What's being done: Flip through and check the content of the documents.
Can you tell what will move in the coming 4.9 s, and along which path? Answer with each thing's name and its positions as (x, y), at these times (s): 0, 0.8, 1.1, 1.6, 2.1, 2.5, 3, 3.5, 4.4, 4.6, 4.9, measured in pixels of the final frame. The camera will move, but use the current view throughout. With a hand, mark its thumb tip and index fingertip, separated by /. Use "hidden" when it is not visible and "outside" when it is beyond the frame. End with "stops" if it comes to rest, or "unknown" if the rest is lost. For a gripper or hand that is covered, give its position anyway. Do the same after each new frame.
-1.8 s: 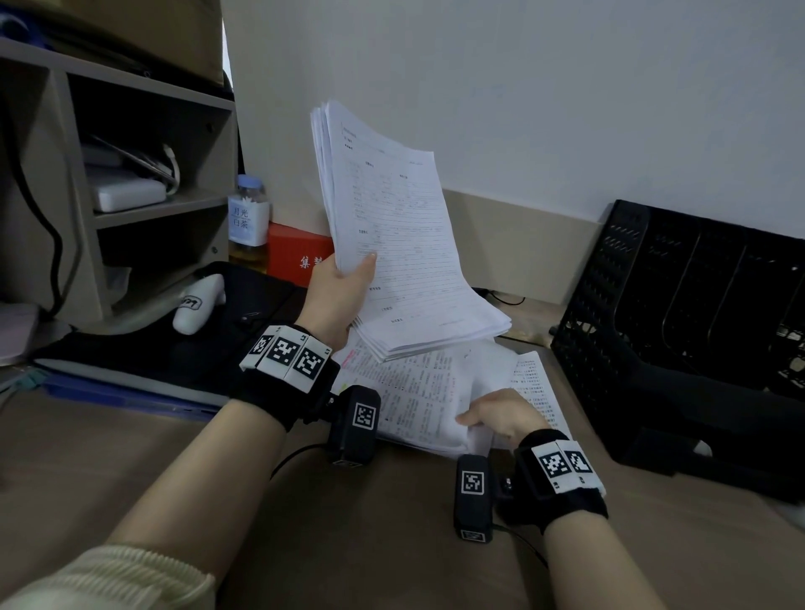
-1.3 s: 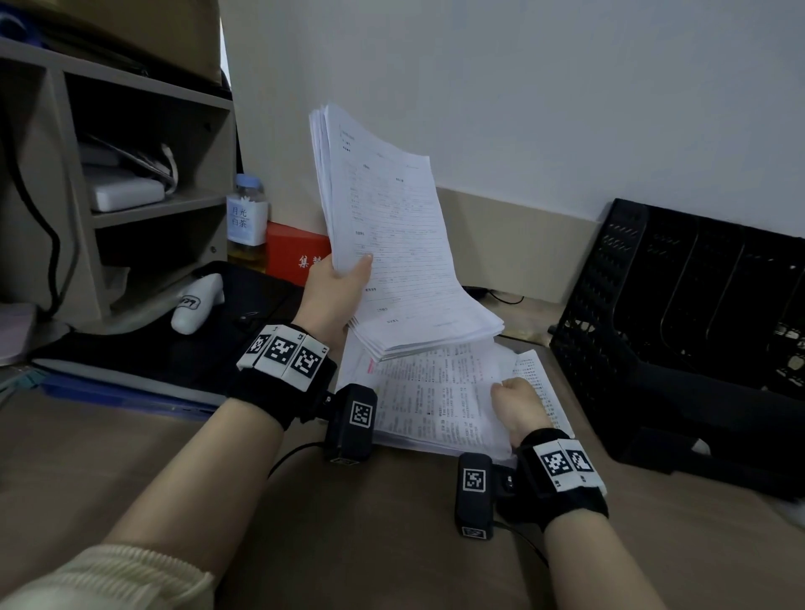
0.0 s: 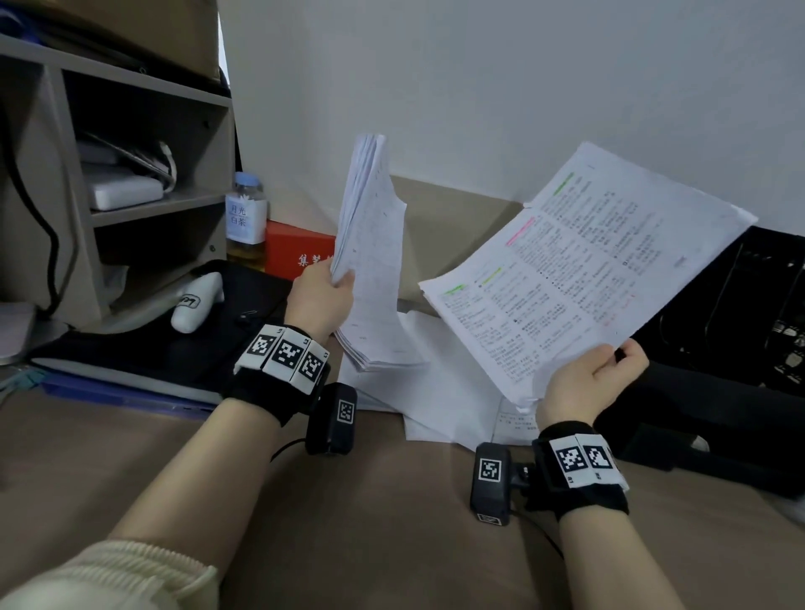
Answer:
thick stack of papers: (372, 258) (437, 302) (440, 314) (467, 277) (462, 259) (464, 294) (474, 283) (440, 247) (408, 299) stops
sheet with pink and green highlights: (581, 270) (459, 283) (457, 291) (476, 270) (467, 252) (468, 290) (478, 280) (445, 247) (413, 301) stops
sheet with yellow highlights: (440, 384) (440, 384) (440, 384) (440, 384) (440, 384) (440, 384) (440, 384) (440, 384) (464, 389) stops
left hand: (353, 266)/(356, 265) (394, 307)/(408, 295) (373, 241)/(406, 277) (415, 277)/(419, 262) (412, 275)/(411, 252) (423, 313)/(420, 295) (429, 305)/(431, 296) (394, 275)/(396, 280) (375, 308)/(372, 314) stops
right hand: (610, 351)/(616, 338) (525, 333)/(514, 326) (521, 336)/(509, 325) (541, 318)/(528, 283) (514, 306)/(509, 276) (478, 341)/(480, 324) (486, 334)/(492, 324) (533, 330)/(527, 330) (495, 384)/(500, 382) (496, 385)/(502, 387) (482, 396)/(486, 395)

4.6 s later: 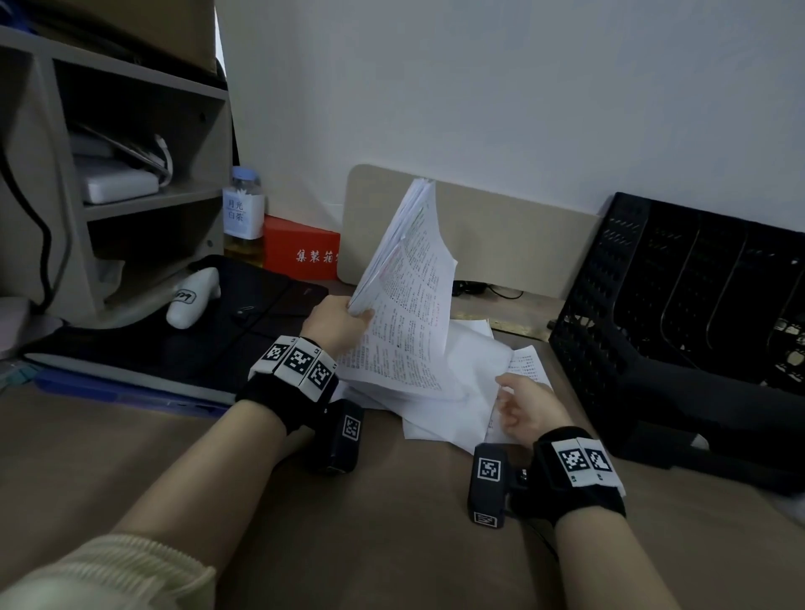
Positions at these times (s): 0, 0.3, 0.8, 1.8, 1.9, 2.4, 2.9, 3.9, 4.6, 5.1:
thick stack of papers: (405, 296) (407, 298) (391, 263) (389, 244) (389, 245) (385, 240) (391, 248) (405, 242) (404, 242) (394, 256)
sheet with pink and green highlights: (409, 299) (411, 300) (396, 265) (397, 219) (396, 219) (385, 215) (394, 229) (403, 185) (404, 180) (400, 198)
sheet with yellow highlights: (462, 387) (460, 385) (529, 321) (438, 320) (440, 318) (433, 323) (489, 289) (493, 269) (473, 275) (450, 297)
left hand: (371, 307)/(368, 311) (372, 306)/(369, 310) (355, 280)/(356, 287) (397, 295)/(392, 300) (396, 293)/(394, 299) (382, 285)/(382, 289) (383, 286)/(378, 286) (383, 255)/(391, 270) (394, 297)/(386, 287) (366, 288)/(366, 287)
right hand: (495, 383)/(500, 384) (480, 393)/(484, 392) (546, 321)/(531, 317) (443, 362)/(455, 327) (446, 358)/(488, 325) (488, 360)/(486, 370) (536, 347)/(528, 344) (481, 329)/(484, 318) (515, 329)/(504, 332) (583, 355)/(562, 351)

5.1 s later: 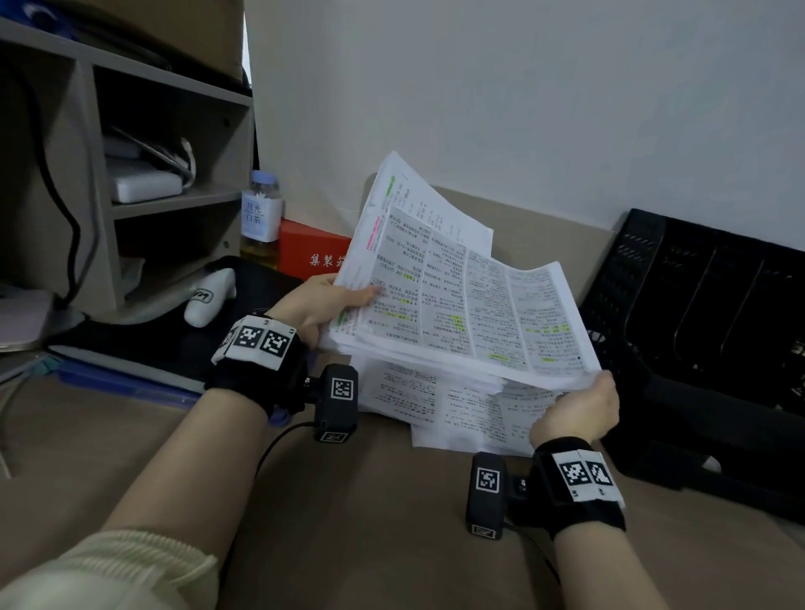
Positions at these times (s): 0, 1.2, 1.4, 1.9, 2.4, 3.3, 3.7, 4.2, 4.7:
thick stack of papers: (409, 264) (348, 245) (348, 251) (349, 242) (397, 254) (426, 257) (458, 264) (469, 250) (472, 226)
sheet with pink and green highlights: (418, 208) (346, 226) (344, 234) (337, 210) (375, 222) (366, 218) hidden hidden hidden
sheet with yellow highlights: (475, 308) (442, 304) (464, 289) (422, 285) (449, 281) (445, 259) (471, 264) (475, 248) (480, 228)
left hand: (380, 294)/(381, 293) (342, 270)/(344, 275) (338, 263)/(335, 266) (361, 264)/(363, 268) (395, 274)/(399, 281) (395, 279)/(396, 272) (403, 269)/(410, 278) (424, 288)/(413, 274) (414, 275)/(409, 256)
right hand: (595, 370)/(573, 365) (539, 367)/(529, 358) (540, 353)/(531, 343) (437, 344)/(424, 348) (436, 343)/(427, 364) (478, 328)/(460, 357) (519, 329)/(502, 324) (515, 319)/(518, 311) (503, 337)/(508, 312)

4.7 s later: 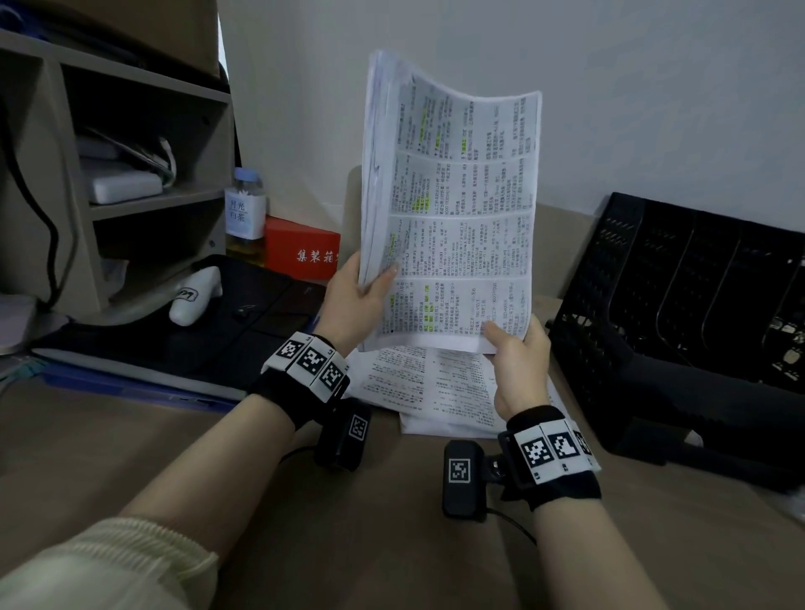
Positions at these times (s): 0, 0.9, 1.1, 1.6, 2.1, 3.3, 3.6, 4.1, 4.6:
thick stack of papers: (450, 214) (492, 242) (476, 254) (472, 275) (470, 277) (416, 295) (413, 295) (407, 278) (401, 262)
sheet with yellow highlights: (459, 216) (498, 243) (481, 254) (477, 276) (475, 278) (422, 298) (418, 298) (413, 280) (407, 262)
plain printed sheet: (443, 384) (443, 384) (443, 384) (443, 384) (443, 384) (502, 381) (502, 383) (479, 388) (499, 300)
left hand: (395, 265)/(391, 246) (437, 313)/(443, 294) (423, 328)/(423, 297) (424, 318)/(422, 299) (420, 320)/(417, 308) (390, 300)/(392, 302) (389, 302)/(390, 301) (380, 283)/(382, 282) (373, 271)/(377, 268)
right hand: (485, 324)/(490, 298) (509, 316)/(528, 299) (496, 322)/(510, 305) (476, 343)/(499, 323) (469, 362)/(478, 345) (517, 357)/(522, 343) (519, 372)/(532, 365) (499, 391)/(494, 388) (513, 346)/(500, 344)

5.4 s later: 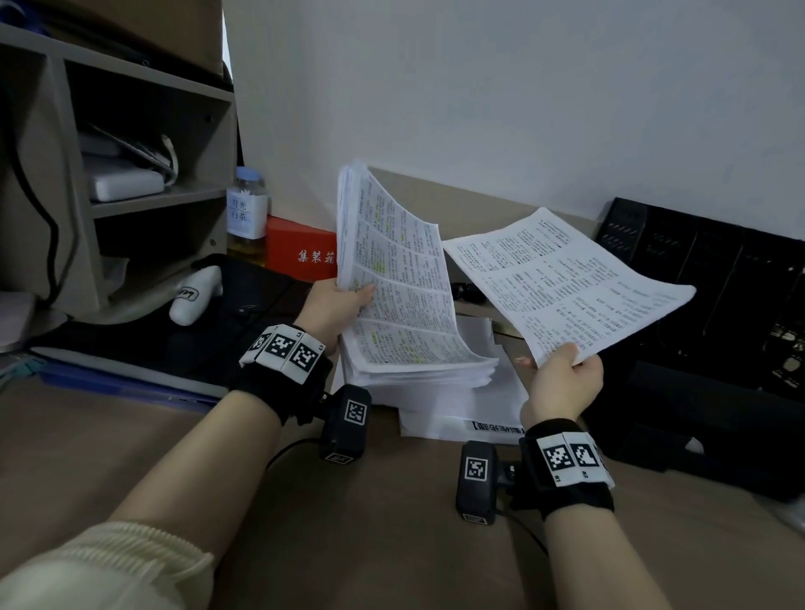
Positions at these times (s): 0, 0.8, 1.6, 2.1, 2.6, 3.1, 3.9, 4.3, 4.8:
thick stack of papers: (396, 283) (381, 267) (408, 254) (423, 258) (423, 258) (424, 255) (436, 231) (451, 236) (469, 249)
sheet with yellow highlights: (402, 283) (370, 244) (361, 210) (371, 205) hidden hidden hidden hidden hidden
plain printed sheet: (560, 283) (443, 275) (445, 258) (460, 259) (441, 261) (432, 259) (445, 231) (459, 237) (474, 253)
left hand: (376, 288)/(374, 282) (378, 272)/(378, 268) (386, 253)/(388, 252) (407, 252)/(405, 250) (416, 273)/(402, 260) (394, 271)/(387, 261) (393, 257)/(387, 243) (394, 260)/(393, 246) (415, 274)/(416, 264)
right hand: (569, 348)/(563, 335) (445, 346)/(441, 337) (435, 335)/(479, 314) (428, 344)/(440, 315) (419, 349)/(432, 311) (484, 325)/(528, 326) (490, 324)/(492, 303) (492, 340)/(491, 311) (484, 335)/(491, 313)

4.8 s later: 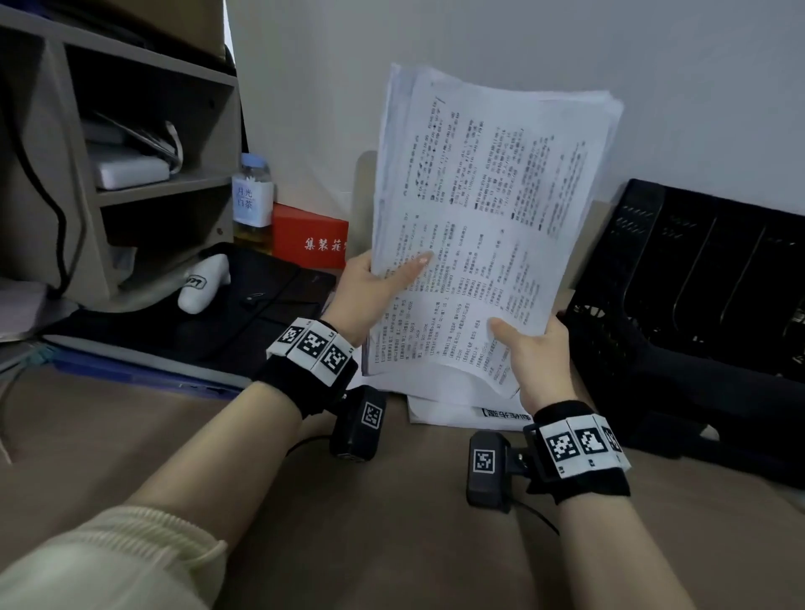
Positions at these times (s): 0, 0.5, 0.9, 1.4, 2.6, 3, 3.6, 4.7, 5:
thick stack of papers: (478, 233) (484, 267) (481, 267) (480, 272) (402, 265) (400, 283) (401, 293) stops
plain printed sheet: (484, 236) (489, 267) (484, 267) (482, 272) (406, 267) (405, 285) (406, 297) stops
blank white folded sheet: (440, 384) (440, 384) (440, 384) (440, 384) (440, 384) (487, 372) (488, 371) (522, 281) (538, 227)
left hand: (423, 259)/(424, 249) (431, 284)/(431, 274) (433, 285)/(428, 269) (433, 307)/(431, 289) (376, 269)/(370, 266) (378, 283)/(373, 279) (378, 292)/(372, 291) stops
right hand: (493, 321)/(501, 299) (488, 338)/(499, 317) (495, 313)/(508, 301) (480, 333)/(488, 326) (542, 341)/(539, 344) (523, 362)/(535, 366) (529, 341)/(534, 350) (556, 340)/(542, 335) (550, 314)/(531, 307)

